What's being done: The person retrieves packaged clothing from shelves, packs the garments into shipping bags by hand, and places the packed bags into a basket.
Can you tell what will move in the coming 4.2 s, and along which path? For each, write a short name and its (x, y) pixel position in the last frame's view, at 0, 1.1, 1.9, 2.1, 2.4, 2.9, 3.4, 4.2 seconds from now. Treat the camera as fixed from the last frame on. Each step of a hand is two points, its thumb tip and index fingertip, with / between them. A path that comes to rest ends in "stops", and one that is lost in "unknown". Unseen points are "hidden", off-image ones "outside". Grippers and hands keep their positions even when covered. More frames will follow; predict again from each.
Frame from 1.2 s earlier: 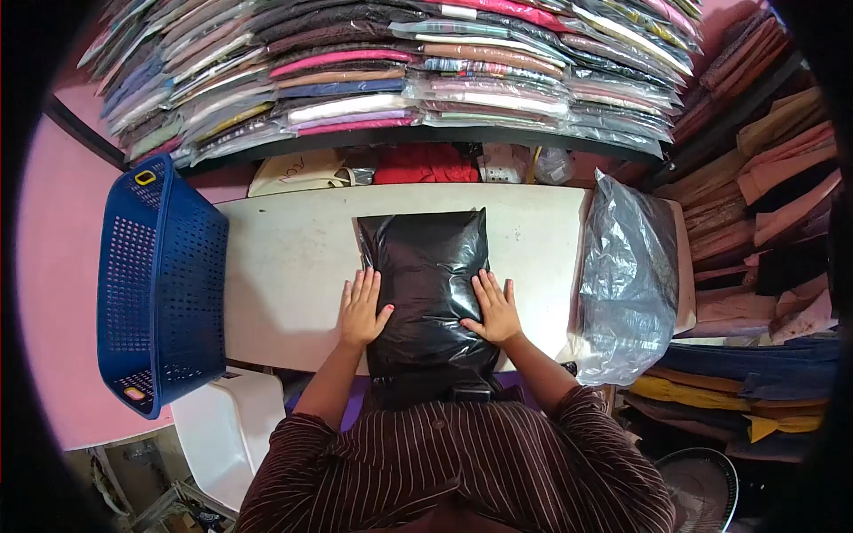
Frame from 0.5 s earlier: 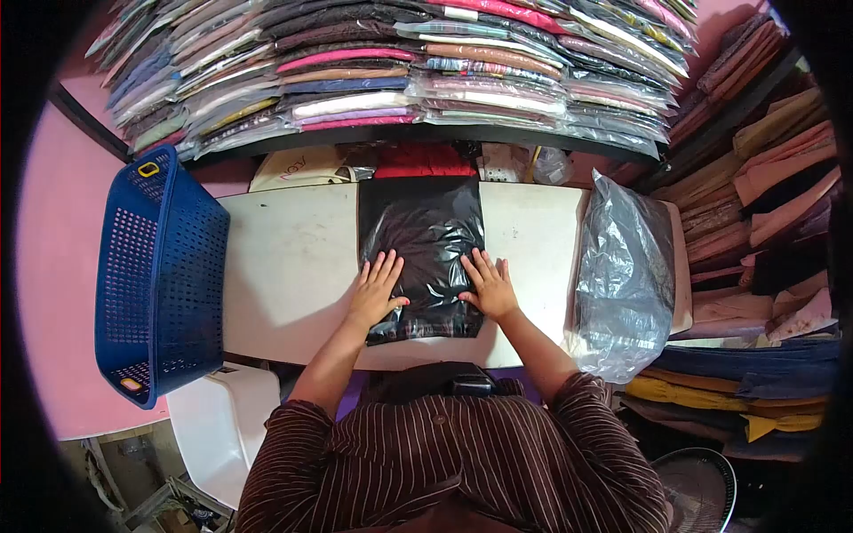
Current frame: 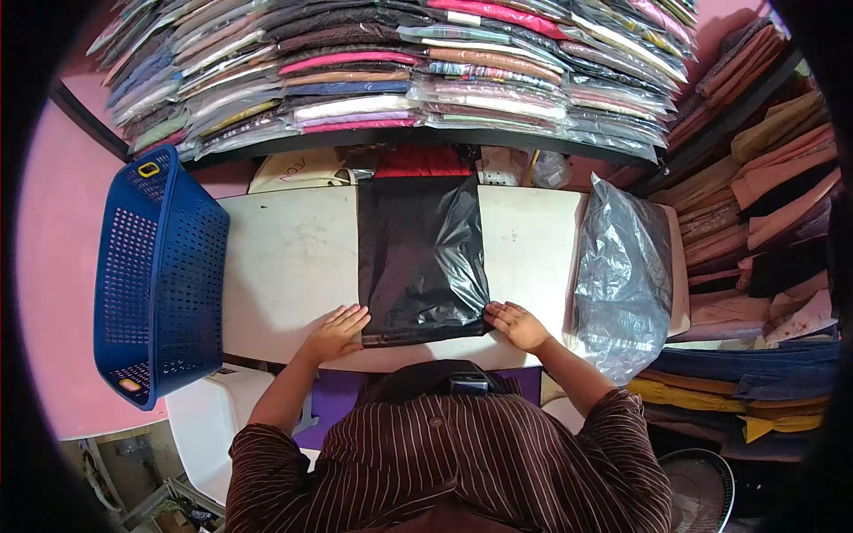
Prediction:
black plastic shipping bag: (422, 260) (421, 244) (422, 237) (421, 237) (421, 235) (418, 233) (387, 232) (61, 316)
left hand: (362, 346)/(368, 315) (363, 299)/(362, 300) (362, 274)/(354, 269) (407, 305)/(409, 273) (408, 301)/(415, 271) (376, 297)/(386, 270) (314, 274)/(328, 248) (60, 381)/(53, 360)
right hand: (498, 328)/(487, 315) (494, 289)/(496, 294) (489, 262)/(492, 265) (486, 264)/(492, 263) (437, 297)/(431, 272) (469, 285)/(458, 263) (478, 214)/(464, 210) (72, 224)/(62, 228)

